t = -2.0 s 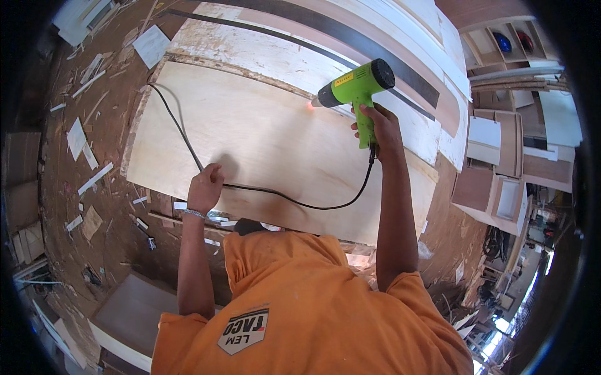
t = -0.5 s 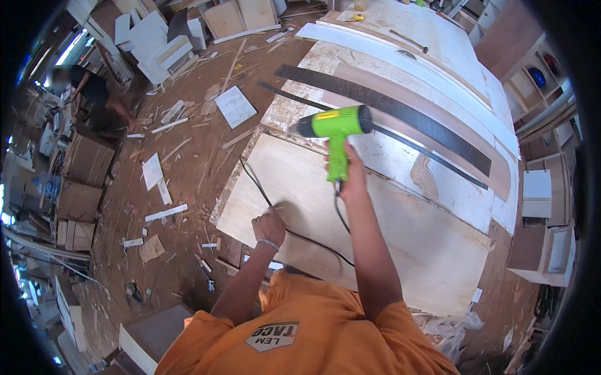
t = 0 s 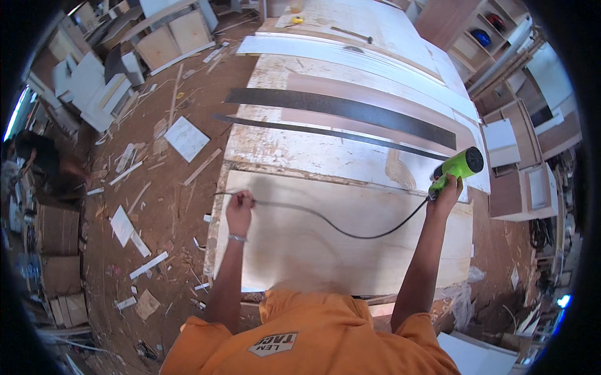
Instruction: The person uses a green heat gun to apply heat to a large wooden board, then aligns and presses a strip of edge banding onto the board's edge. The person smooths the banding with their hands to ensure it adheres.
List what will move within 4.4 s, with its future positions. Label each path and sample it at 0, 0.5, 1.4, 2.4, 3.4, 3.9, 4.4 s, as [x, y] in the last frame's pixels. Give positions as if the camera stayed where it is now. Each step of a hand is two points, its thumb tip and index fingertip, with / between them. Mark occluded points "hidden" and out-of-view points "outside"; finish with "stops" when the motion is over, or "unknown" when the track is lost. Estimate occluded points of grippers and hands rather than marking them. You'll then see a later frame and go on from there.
green heat gun: [456, 168] [443, 174] [442, 168] stops
wide laminate banding strip, dark face and pinkish back: [346, 109] [346, 109] [381, 97] [429, 180] [262, 217] [316, 260] [316, 267]
left hand: [249, 196]/[250, 194] [266, 149]/[263, 138] [326, 93]/[334, 67] [415, 244]/[411, 199] [173, 217]/[170, 206] [228, 264]/[222, 265] [237, 272]/[233, 272]
right hand: [448, 173]/[456, 173] [428, 173]/[436, 169] [408, 197]/[428, 193] [444, 47]/[419, 24] [440, 253]/[440, 237] [442, 264]/[442, 257] [437, 281]/[443, 272]

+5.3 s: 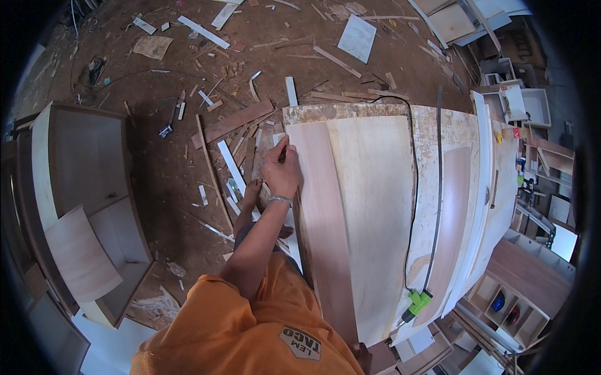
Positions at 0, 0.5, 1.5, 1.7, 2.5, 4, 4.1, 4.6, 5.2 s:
left hand: [292, 147]/[286, 138] [293, 148]/[287, 138] [310, 127]/[312, 123] [310, 128]/[311, 123] [306, 121]/[309, 118] [301, 132]/[286, 124] [300, 133]/[287, 125] [296, 137]/[291, 125] [301, 153]/[288, 157]
right hand: [349, 349]/[352, 345] [351, 349]/[352, 347] [351, 350]/[352, 348] [351, 350]/[351, 347] [352, 350]/[352, 348] [355, 353]/[354, 350] [355, 353]/[354, 350] [358, 356]/[357, 353] [360, 364]/[359, 361]

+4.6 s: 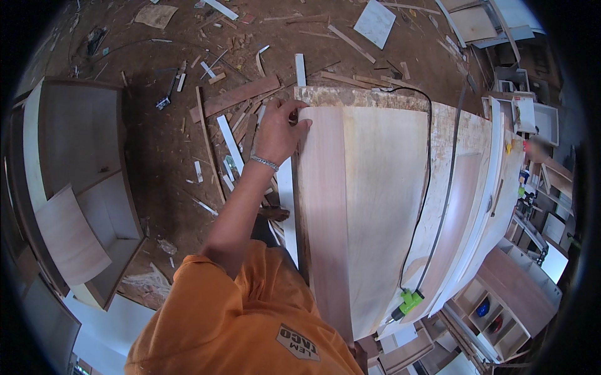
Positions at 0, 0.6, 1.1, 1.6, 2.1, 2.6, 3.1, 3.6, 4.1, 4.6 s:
wide laminate banding strip, dark face and pinkish back: [327, 221] [330, 223] [340, 226] [338, 230] [367, 233] [341, 228] [336, 231] [336, 230] stops
left hand: [307, 122]/[301, 108] [310, 141]/[295, 143] [308, 137]/[300, 144] [308, 140]/[302, 149] [326, 126]/[324, 138] [310, 133]/[298, 126] [318, 140]/[308, 123] [308, 138]/[300, 121] stops
right hand: [347, 353]/[346, 350] [348, 361]/[347, 358] [359, 365]/[358, 360] [354, 363]/[354, 359] [379, 370]/[379, 367] [355, 363]/[354, 359] [334, 358]/[333, 354] [348, 354]/[347, 350] [354, 349]/[352, 346] [357, 347]/[355, 344]

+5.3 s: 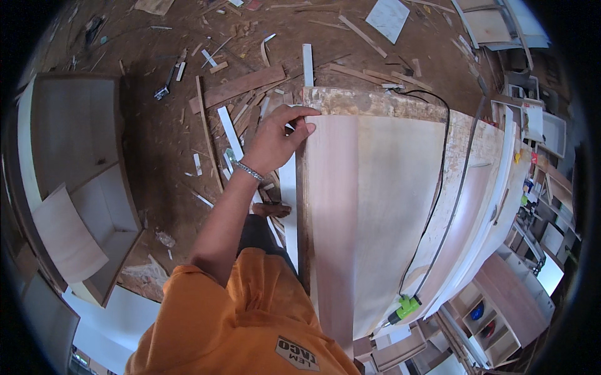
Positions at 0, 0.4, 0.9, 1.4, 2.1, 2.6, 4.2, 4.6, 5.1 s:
wide laminate banding strip, dark face and pinkish back: [333, 234] [331, 233] [328, 234] [331, 233] [344, 222] [339, 222] [331, 256] [338, 262] [333, 255]
left hand: [311, 129]/[314, 115] [336, 126]/[345, 116] [349, 126]/[343, 113] [347, 117]/[339, 113] [318, 200]/[309, 179] [313, 201]/[309, 180] [339, 98]/[333, 85] [309, 244]/[302, 226] [319, 245]/[309, 229]
right hand: [346, 352]/[344, 349] [344, 359]/[340, 357] [346, 362]/[338, 361] [342, 362]/[344, 358] [339, 345]/[340, 344] [335, 341]/[335, 341] [329, 350]/[338, 341] [337, 354]/[344, 346] [329, 329]/[332, 325]

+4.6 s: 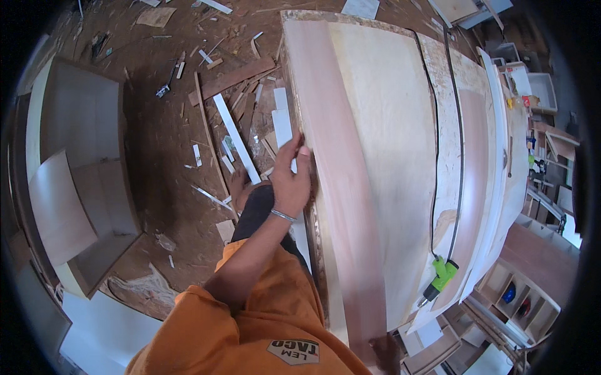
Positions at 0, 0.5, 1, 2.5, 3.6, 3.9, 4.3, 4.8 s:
wide laminate banding strip, dark face and pinkish back: [349, 192] [343, 190] [340, 191] [331, 186] [346, 211] [353, 209] [339, 246] [341, 269]
left hand: [307, 149]/[298, 134] [320, 155]/[306, 137] [315, 151]/[306, 137] [316, 79]/[309, 53] [328, 226]/[319, 205] [316, 264]/[310, 243] [332, 283]/[323, 266] [330, 281]/[322, 264]
right hand: [370, 344]/[377, 333] [355, 314]/[358, 310] [353, 314]/[354, 309] [347, 317]/[357, 316] [358, 324]/[370, 309] [354, 317]/[369, 303] [349, 311]/[362, 295] [349, 309]/[362, 293]

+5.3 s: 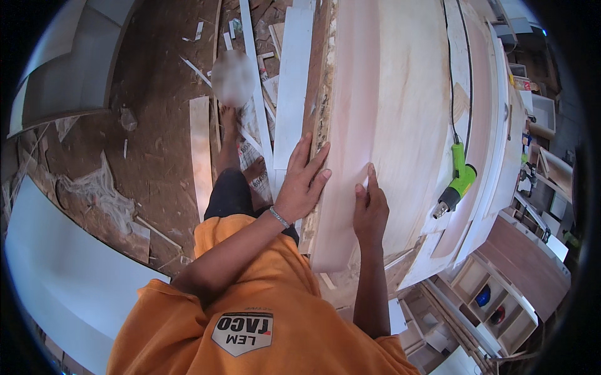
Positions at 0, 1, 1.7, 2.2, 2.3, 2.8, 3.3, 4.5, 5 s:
wide laminate banding strip, dark face and pinkish back: [357, 80] [354, 117] [350, 137] [352, 130] [355, 121] [358, 66] [343, 52] [335, 43] [338, 125]
left hand: [329, 172]/[326, 144] [321, 230]/[303, 168] [312, 241]/[302, 182] [317, 236]/[303, 180] [318, 230]/[306, 179] [362, 129]/[363, 85] [368, 12]/outside outside [325, 110]/[360, 113]
right hand: [360, 186]/[372, 166] [346, 211]/[364, 189] [328, 231]/[341, 212] [328, 228]/[343, 207] [322, 228]/[341, 208] [313, 234]/[329, 215] [308, 238]/[316, 222] [314, 188]/[325, 225] [331, 162]/[334, 205]

